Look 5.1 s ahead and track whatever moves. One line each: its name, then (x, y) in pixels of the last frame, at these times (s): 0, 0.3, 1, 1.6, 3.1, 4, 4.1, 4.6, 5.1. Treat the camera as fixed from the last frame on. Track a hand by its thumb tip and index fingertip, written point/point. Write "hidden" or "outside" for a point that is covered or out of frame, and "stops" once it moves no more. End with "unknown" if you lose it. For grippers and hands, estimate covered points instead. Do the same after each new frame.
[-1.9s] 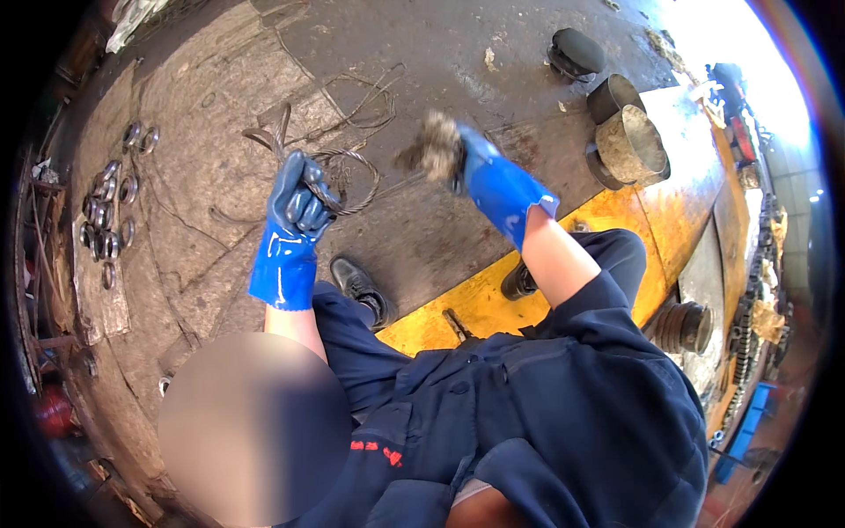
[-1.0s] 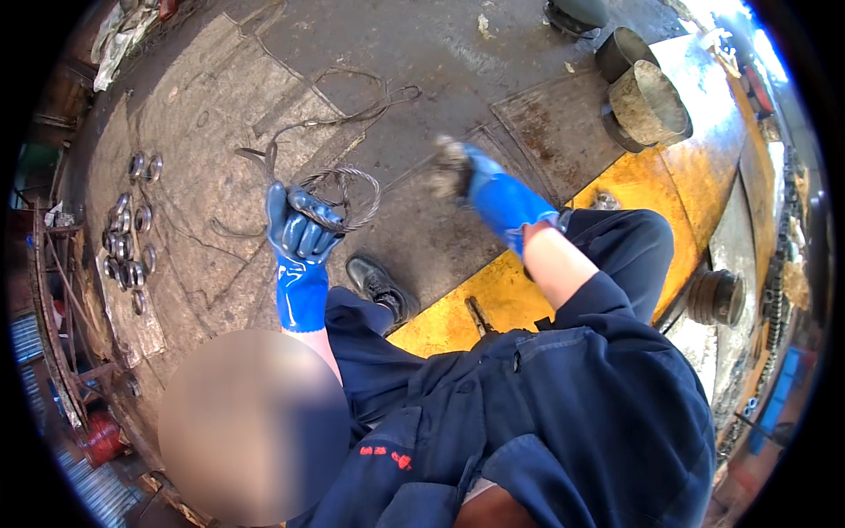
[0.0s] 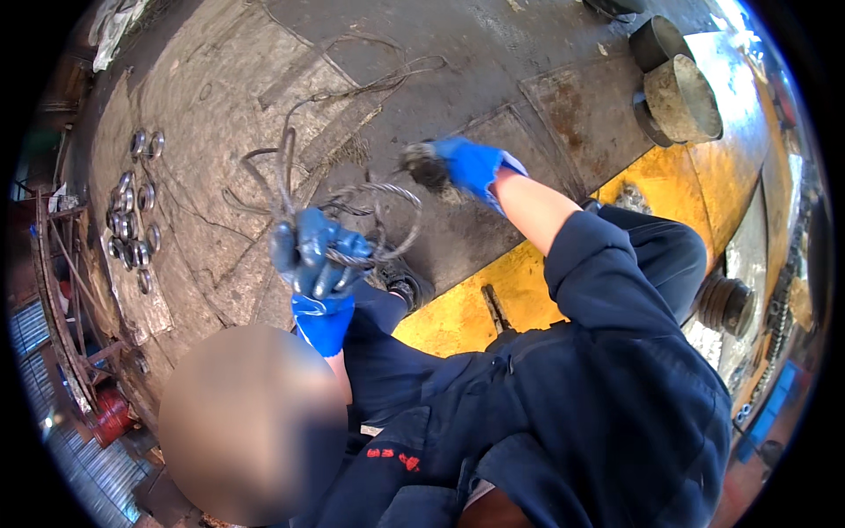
steel wire rope: (370, 211) (358, 198) (387, 170) (365, 174) (327, 153) (396, 122) (404, 106) (443, 126) (427, 110)
dirty fibrous rag: (426, 169) (402, 217) (384, 141) (502, 156) (400, 165) (495, 125) (509, 115) (533, 131) (510, 160)
left hand: (277, 224)/(304, 255) (263, 219)/(279, 249) (267, 196)/(312, 217) (264, 181)/(312, 191) (278, 173)/(352, 152) (373, 159)/(377, 142) (389, 162)/(394, 156) (436, 198)/(425, 200) (465, 148)/(491, 170)
right hand: (429, 165)/(421, 166) (406, 188)/(393, 193) (379, 132)/(371, 130) (495, 154)/(494, 140) (419, 169)/(401, 146) (514, 98)/(491, 85) (537, 90)/(509, 72) (563, 112)/(546, 101) (537, 134)/(504, 120)

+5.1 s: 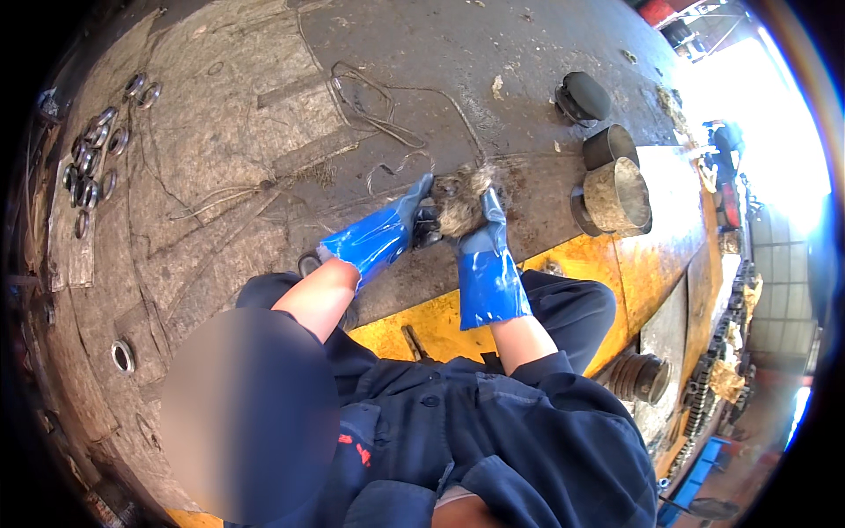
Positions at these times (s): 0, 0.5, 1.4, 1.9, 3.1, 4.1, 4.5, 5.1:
steel wire rope: (409, 145) (414, 153) (418, 183) (427, 182) (412, 131) (363, 164) (331, 153) (346, 157)
dirty fibrous rag: (459, 201) (445, 211) (607, 193) (482, 196) (320, 174) (385, 81) (369, 172) (386, 213)
left hand: (429, 181)/(443, 205) (417, 165)/(446, 180) (393, 193)/(402, 189) (402, 183)/(413, 187) (375, 212)/(382, 199) (382, 190)/(384, 189) (371, 191)/(381, 182) (369, 194)/(379, 205)
right hand: (486, 183)/(463, 170) (466, 196)/(442, 186) (637, 183)/(617, 165) (486, 194)/(485, 181) (319, 179)/(333, 150) (385, 80)/(390, 71) (381, 188)/(378, 147) (397, 232)/(388, 186)

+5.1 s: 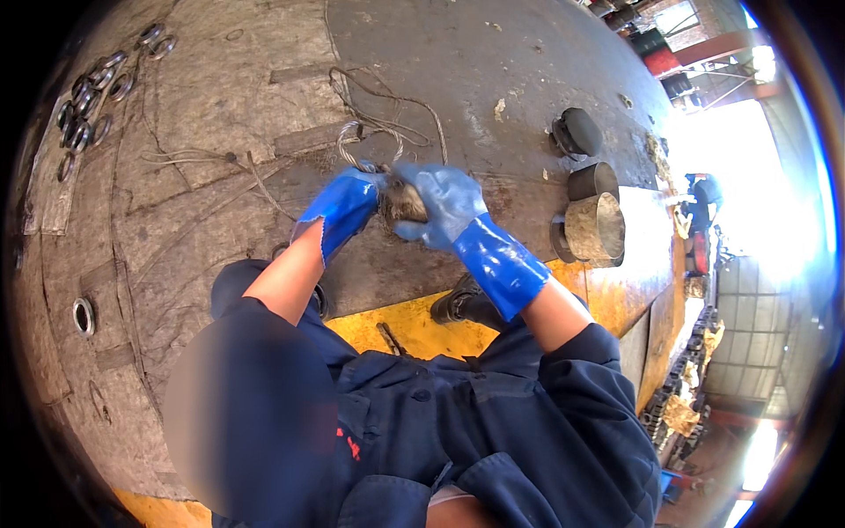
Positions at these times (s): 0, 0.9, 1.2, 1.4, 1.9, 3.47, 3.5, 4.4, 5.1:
steel wire rope: (372, 143) (343, 125) (318, 124) (306, 124) (329, 129) (337, 149) (339, 148) (307, 152) (374, 127)
dirty fibrous rag: (403, 202) (387, 183) (363, 170) (355, 167) (362, 184) (405, 165) (388, 176) (399, 148) (493, 134)
left hand: (388, 182)/(394, 194) (357, 145)/(364, 147) (328, 140)/(334, 146) (313, 136)/(321, 143) (328, 129)/(343, 131) (297, 121)/(293, 138) (300, 119)/(295, 137) (263, 143)/(297, 141) (257, 98)/(289, 110)
right hand: (409, 222)/(410, 177) (398, 181)/(383, 161) (373, 162)/(351, 146) (367, 165)/(348, 144) (369, 188)/(363, 173) (415, 180)/(411, 142) (399, 187)/(391, 147) (409, 155)/(403, 152) (489, 140)/(495, 139)

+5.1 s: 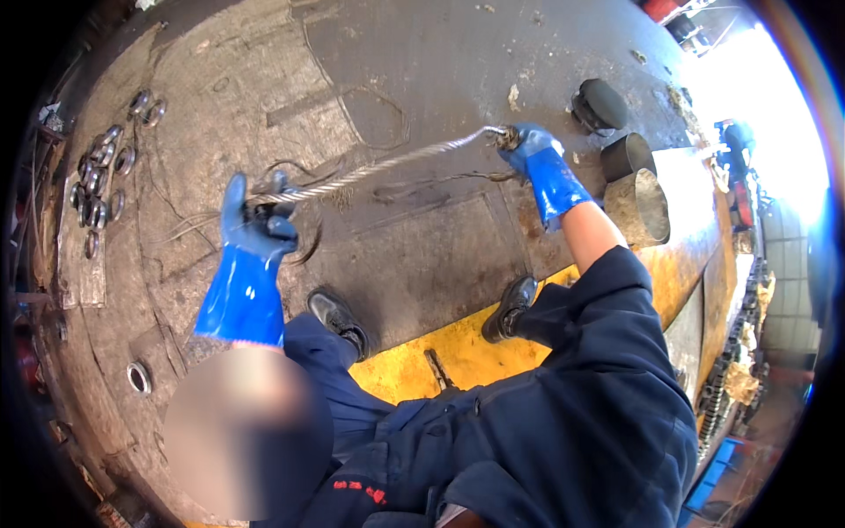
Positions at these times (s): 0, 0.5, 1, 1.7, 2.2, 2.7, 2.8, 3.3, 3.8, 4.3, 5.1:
steel wire rope: (370, 169) (425, 122) (409, 209) (471, 234) (480, 230) (477, 221) (462, 235) (454, 224) (471, 237) (508, 255) (462, 238)
dirty fibrous rag: (506, 139) (537, 128) (522, 144) (500, 167) (518, 170) (494, 167) (478, 209) (529, 231) (496, 208) (514, 193) (495, 210)
left hand: (235, 177)/(274, 177) (311, 172)/(325, 183) (432, 229)/(420, 193) (475, 284)/(456, 299) (470, 278)/(460, 294) (477, 237)/(480, 240) (476, 238)/(479, 242) (470, 244)/(471, 237) (488, 263)/(484, 255) (502, 284)/(494, 282) (488, 274)/(477, 272)
right hand: (503, 147)/(510, 143) (544, 146)/(550, 136) (455, 195)/(458, 186) (517, 167)/(510, 162) (537, 165)/(528, 160) (501, 190)/(494, 181) (488, 221)/(481, 204) (549, 214)/(541, 216) (482, 223)/(487, 220) (523, 185)/(509, 181) (494, 217)/(485, 212)

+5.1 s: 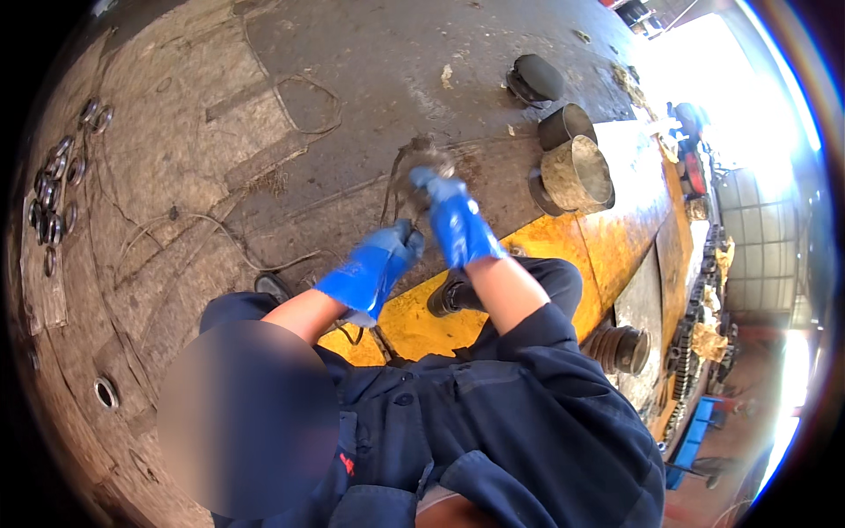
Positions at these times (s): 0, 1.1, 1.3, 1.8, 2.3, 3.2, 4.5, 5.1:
steel wire rope: (393, 205) (410, 238) (420, 213) (469, 164) (413, 149) (356, 185) (345, 178) (336, 193)
dirty fibrous rag: (422, 174) (422, 135) (458, 90) (571, 74) (537, 184) (360, 252) (355, 195) (353, 176)
left hand: (421, 238)/(411, 238) (382, 210)/(387, 225) (415, 251)/(408, 272) (417, 212)/(425, 232) (323, 81)/(336, 61) (362, 209)/(368, 220) (337, 195)/(357, 211) (324, 200)/(347, 223)
right hand: (422, 180)/(413, 177) (408, 136)/(414, 124) (455, 87)/(459, 79) (588, 72)/(567, 55) (536, 185)/(533, 166) (362, 277)/(368, 250) (340, 198)/(349, 204) (349, 183)/(360, 180)

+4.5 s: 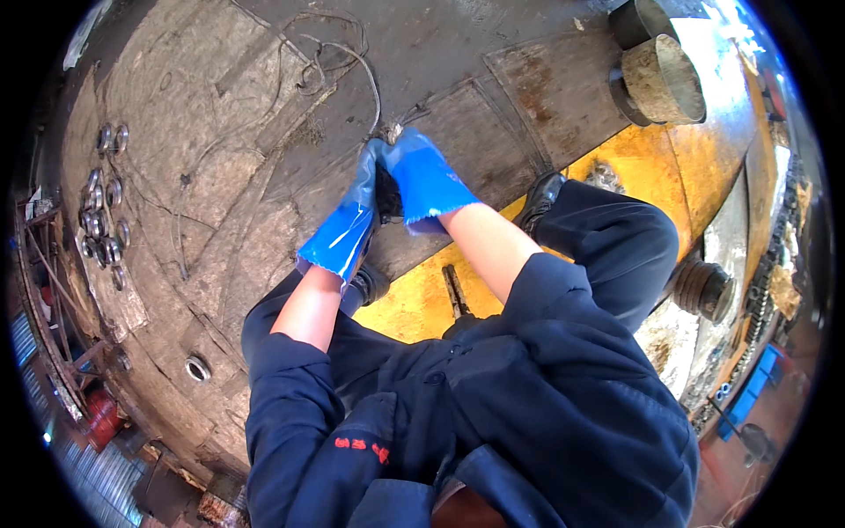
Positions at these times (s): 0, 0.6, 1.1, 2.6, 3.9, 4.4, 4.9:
steel wire rope: (376, 119) (368, 141) (437, 186) (449, 199) (413, 190) (390, 171) (403, 207)
dirty fibrous rag: (392, 137) (389, 111) (526, 106) (464, 121) (451, 132) (433, 166) (414, 171)
left hand: (369, 143)/(401, 152) (353, 156)/(391, 169) (443, 211)/(440, 212) (454, 204)/(447, 215) (410, 202)/(428, 221) (382, 191)/(405, 203) (402, 227)/(421, 244)
right hand: (373, 146)/(389, 147) (384, 122)/(399, 112) (538, 97)/(528, 94) (458, 130)/(466, 128) (451, 128)/(443, 132) (433, 146)/(421, 151) (416, 154)/(409, 156)

